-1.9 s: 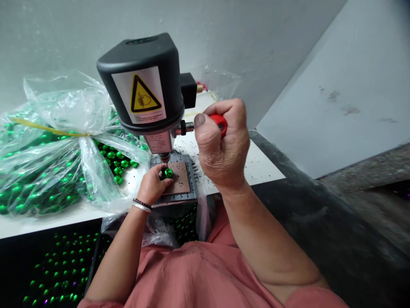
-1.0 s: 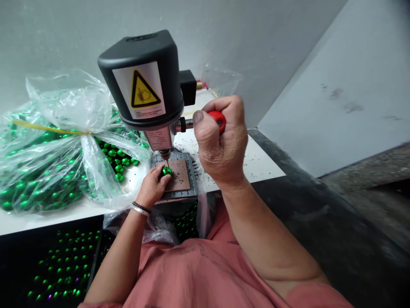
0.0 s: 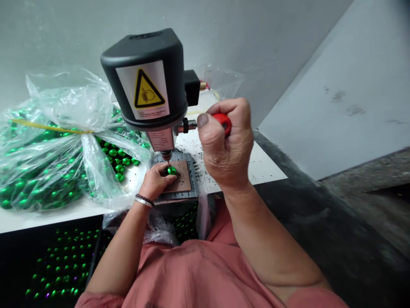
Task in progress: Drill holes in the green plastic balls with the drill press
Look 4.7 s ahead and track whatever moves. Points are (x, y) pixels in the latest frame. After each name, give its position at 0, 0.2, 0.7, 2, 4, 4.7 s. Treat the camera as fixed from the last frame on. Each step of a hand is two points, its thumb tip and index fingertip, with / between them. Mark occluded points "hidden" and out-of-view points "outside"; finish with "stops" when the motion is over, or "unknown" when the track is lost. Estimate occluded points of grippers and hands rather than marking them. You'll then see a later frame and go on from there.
drill press lever with red knob: (220, 124) (218, 135) (212, 155) (219, 118) (216, 138) (215, 138)
bin lined with a clear plastic bag: (164, 222) (164, 222) (164, 222) (159, 237) (161, 233) (163, 229)
left hand: (175, 177)/(174, 165) (174, 177)/(174, 165) (174, 176)/(174, 165) (174, 233)/(175, 212) (165, 247)/(167, 235) (132, 162)/(125, 155)
right hand: (200, 117)/(208, 121) (201, 129)/(208, 135) (200, 151)/(202, 152) (204, 103)/(213, 121) (198, 135)/(204, 134) (198, 134)/(204, 135)

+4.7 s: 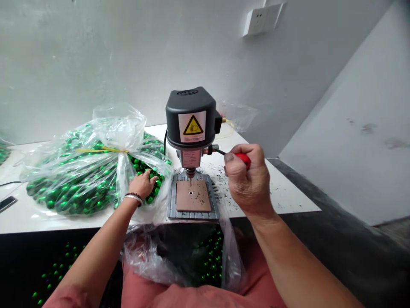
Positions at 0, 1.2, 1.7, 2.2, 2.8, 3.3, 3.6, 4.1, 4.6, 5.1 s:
drill press lever with red knob: (240, 159) (241, 162) (243, 162) (244, 152) (244, 158) (237, 175) (242, 164) (244, 139) stops
shiny green plastic ball: hidden (178, 193) (187, 190) (190, 190) (192, 190) (192, 189) (191, 189) hidden hidden hidden
shiny green plastic ball: hidden (173, 208) hidden hidden hidden hidden hidden hidden (183, 192) (179, 191)
left hand: (156, 177)/(150, 171) (183, 194)/(178, 187) (190, 194)/(189, 186) (194, 195)/(192, 186) (197, 194)/(195, 189) (195, 194)/(193, 193) (195, 194)/(192, 192) (192, 199)/(190, 199) (188, 195)/(185, 184) (188, 193)/(185, 184)
right hand: (226, 155)/(230, 156) (227, 158)/(230, 158) (229, 158)/(232, 159) (230, 146)/(232, 150) (231, 153)/(235, 159) (227, 175)/(227, 174) (230, 159)/(231, 162) (232, 131)/(235, 141) (233, 131)/(236, 142) (233, 129)/(240, 141)

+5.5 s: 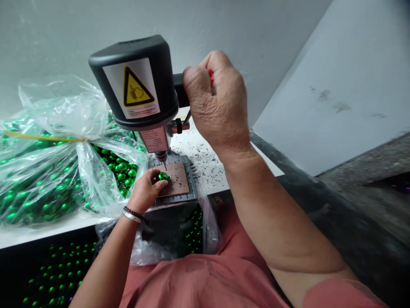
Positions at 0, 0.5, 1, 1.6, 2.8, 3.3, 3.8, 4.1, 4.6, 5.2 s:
drill press lever with red knob: (209, 79) (210, 81) (208, 141) (207, 155) (208, 109) (210, 110) (210, 113) (211, 110) (212, 91) (203, 64)
shiny green plastic ball: hidden hidden hidden hidden hidden (141, 176) (157, 176) (162, 172) (164, 173) (168, 174)
shiny green plastic ball: hidden hidden hidden hidden hidden (136, 194) (150, 192) hidden hidden hidden
left hand: (166, 181)/(162, 172) (173, 179)/(170, 169) (173, 179)/(173, 172) (172, 179)/(174, 170) (136, 176)/(137, 167) (140, 174)/(142, 178) (159, 175)/(160, 172) (165, 175)/(165, 171) (167, 177)/(164, 170) (170, 178)/(167, 171)
right hand: (189, 61)/(203, 87) (187, 68)/(204, 89) (198, 134)/(202, 141) (196, 153)/(196, 152) (193, 99)/(197, 112) (195, 101)/(198, 113) (196, 102)/(200, 115) (195, 97)/(201, 112) (193, 79)/(208, 97) (184, 50)/(204, 72)

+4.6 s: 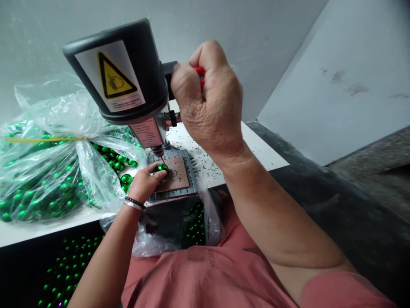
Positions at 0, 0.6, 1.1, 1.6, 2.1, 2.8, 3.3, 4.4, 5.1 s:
drill press lever with red knob: (199, 77) (190, 47) (199, 105) (200, 138) (200, 148) (200, 147) (197, 89) (188, 46) (189, 48)
shiny green plastic ball: (163, 169) (167, 169) (167, 170) (167, 170) (167, 171) (166, 170) (175, 212) hidden hidden
shiny green plastic ball: hidden hidden hidden hidden hidden hidden hidden (159, 171) (168, 169)
left hand: (165, 172)/(164, 165) (169, 173)/(166, 166) (171, 173)/(167, 168) (171, 173)/(166, 166) (171, 173)/(167, 167) (170, 173)/(166, 167) (169, 192)/(168, 188) (164, 171)/(164, 168) (172, 173)/(170, 165)
right hand: (177, 64)/(195, 83) (168, 34)/(192, 56) (183, 98)/(196, 106) (189, 130)/(192, 137) (188, 143)/(190, 144) (190, 141)/(190, 142) (180, 80)/(188, 97) (168, 29)/(186, 55) (168, 34)/(188, 57)

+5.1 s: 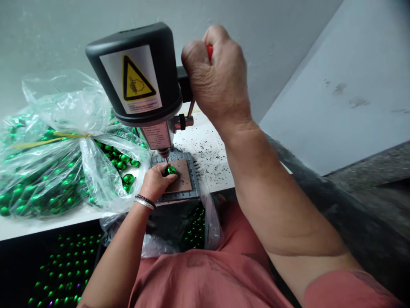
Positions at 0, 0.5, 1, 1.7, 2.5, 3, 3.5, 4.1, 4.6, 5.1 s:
drill press lever with red knob: (208, 53) (212, 140) (210, 150) (212, 150) (214, 95) (215, 102) (215, 103) (216, 105) (216, 93) (205, 51)
shiny green plastic ball: hidden hidden hidden hidden hidden (136, 176) (142, 169) (162, 169) (164, 172) (169, 171)
shiny green plastic ball: (128, 180) (128, 180) (128, 180) (128, 180) hidden hidden (137, 185) hidden hidden hidden
left hand: (176, 175)/(174, 167) (176, 176)/(175, 167) (176, 176)/(175, 166) (175, 175)/(173, 167) (133, 181)/(135, 171) (139, 178)/(134, 170) (141, 166)/(144, 160) (166, 170)/(165, 167) (167, 174)/(165, 169) (172, 176)/(167, 166)
right hand: (188, 38)/(206, 62) (203, 134)/(206, 141) (200, 146)/(201, 147) (201, 141)/(201, 143) (196, 85)/(201, 100) (196, 89)/(202, 105) (197, 92)/(205, 106) (197, 92)/(205, 107) (197, 75)/(210, 96) (184, 34)/(202, 57)

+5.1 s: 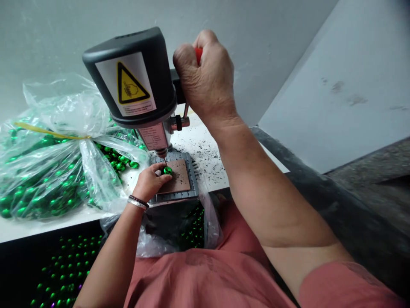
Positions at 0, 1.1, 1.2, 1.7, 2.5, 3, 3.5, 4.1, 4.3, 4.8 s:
drill press lever with red knob: (198, 56) (205, 144) (205, 149) (206, 155) (205, 92) (205, 93) (204, 81) (197, 56) (198, 56) (200, 65)
shiny green plastic ball: (167, 172) (169, 172) (169, 173) (169, 173) (177, 228) hidden hidden hidden hidden hidden
shiny green plastic ball: hidden hidden hidden hidden hidden (141, 183) (157, 175) (165, 171) (166, 171) (160, 172)
left hand: (171, 176)/(166, 167) (173, 177)/(172, 167) (173, 177)/(172, 167) (173, 176)/(171, 169) (168, 188)/(168, 183) (150, 179)/(149, 174) (165, 175)/(161, 171) (171, 176)/(169, 168) (172, 176)/(170, 168) (170, 175)/(165, 164)
right hand: (177, 41)/(195, 62) (195, 139)/(197, 142) (194, 141)/(197, 143) (193, 154)/(196, 152) (186, 82)/(198, 98) (187, 82)/(197, 97) (183, 69)/(198, 86) (179, 45)/(195, 63) (179, 46)/(195, 64) (182, 54)/(194, 69)

